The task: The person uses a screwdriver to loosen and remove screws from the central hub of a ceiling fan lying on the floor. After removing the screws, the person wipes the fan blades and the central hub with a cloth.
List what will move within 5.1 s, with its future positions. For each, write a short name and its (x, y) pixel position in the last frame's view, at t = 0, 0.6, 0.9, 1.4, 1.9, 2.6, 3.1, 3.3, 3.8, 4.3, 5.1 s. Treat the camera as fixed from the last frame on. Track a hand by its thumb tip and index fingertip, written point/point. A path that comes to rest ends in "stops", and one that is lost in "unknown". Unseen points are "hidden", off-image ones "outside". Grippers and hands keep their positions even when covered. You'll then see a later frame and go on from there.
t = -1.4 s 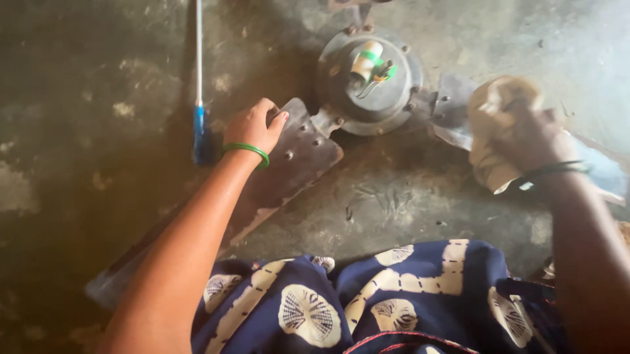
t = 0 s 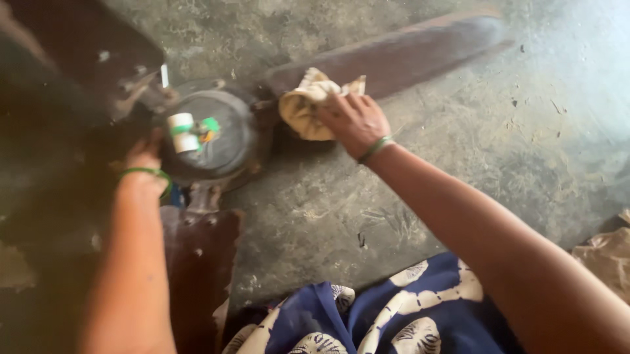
brown three-blade ceiling fan: (211, 135) (260, 123) (353, 60) (353, 60) (353, 60) (353, 60) (290, 84) (295, 90) (301, 101) (322, 117) (339, 137)
cream cloth: (313, 106) (349, 162) (354, 162) (307, 196) (300, 190) (285, 193) (342, 173) (367, 158) (363, 126) (363, 123) (377, 148)
left hand: (153, 128)/(153, 136) (142, 157)/(140, 155) (113, 171)/(105, 162) (167, 197)/(161, 185) (197, 202)/(190, 193) (213, 222)/(204, 212) (239, 165)/(213, 163) (232, 155)/(224, 167) (239, 152)/(234, 154) (263, 137)/(246, 131) (275, 152)/(259, 134)
right hand: (337, 121)/(315, 111) (368, 178)/(359, 166) (380, 181)/(371, 159) (344, 209)/(329, 188) (333, 212)/(316, 188) (304, 213)/(289, 177) (355, 196)/(346, 154) (373, 183)/(376, 144) (367, 135)/(374, 97) (363, 126)/(362, 108) (367, 156)/(371, 135)

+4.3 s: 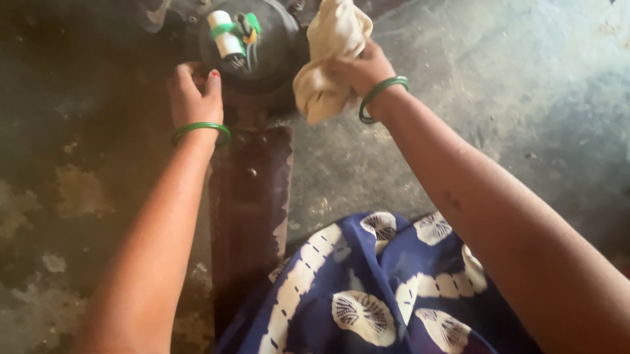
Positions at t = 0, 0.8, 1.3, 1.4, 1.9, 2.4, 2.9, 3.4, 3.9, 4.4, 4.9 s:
brown three-blade ceiling fan: (251, 49) (273, 75) (269, 104) (270, 108) (257, 110) (241, 107) stops
cream cloth: (330, 57) (344, 89) (335, 122) (337, 125) (346, 137) (358, 153) (349, 184) (380, 210) (542, 197) (564, 193) (355, 144)
blue-handled screwdriver: (116, 32) (116, 32) (116, 32) (116, 32) (156, 176) (12, 236) hidden (416, 178) (490, 135) (509, 150) (516, 153)
left hand: (215, 72)/(197, 64) (226, 90)/(208, 68) (198, 117)/(199, 100) (202, 123)/(198, 110) (207, 173)/(157, 139) (120, 230)/(84, 227) (229, 114)/(190, 78) (347, 139)/(333, 108) (249, 117)/(240, 98) (194, 130)/(162, 102) (218, 141)/(153, 81)
right hand: (326, 61)/(332, 37) (328, 100)/(340, 74) (324, 131)/(336, 101) (325, 134)/(336, 102) (340, 152)/(350, 108) (350, 170)/(354, 111) (329, 177)/(322, 145) (349, 194)/(360, 128) (510, 186)/(505, 149) (536, 180)/(531, 163) (347, 138)/(346, 95)

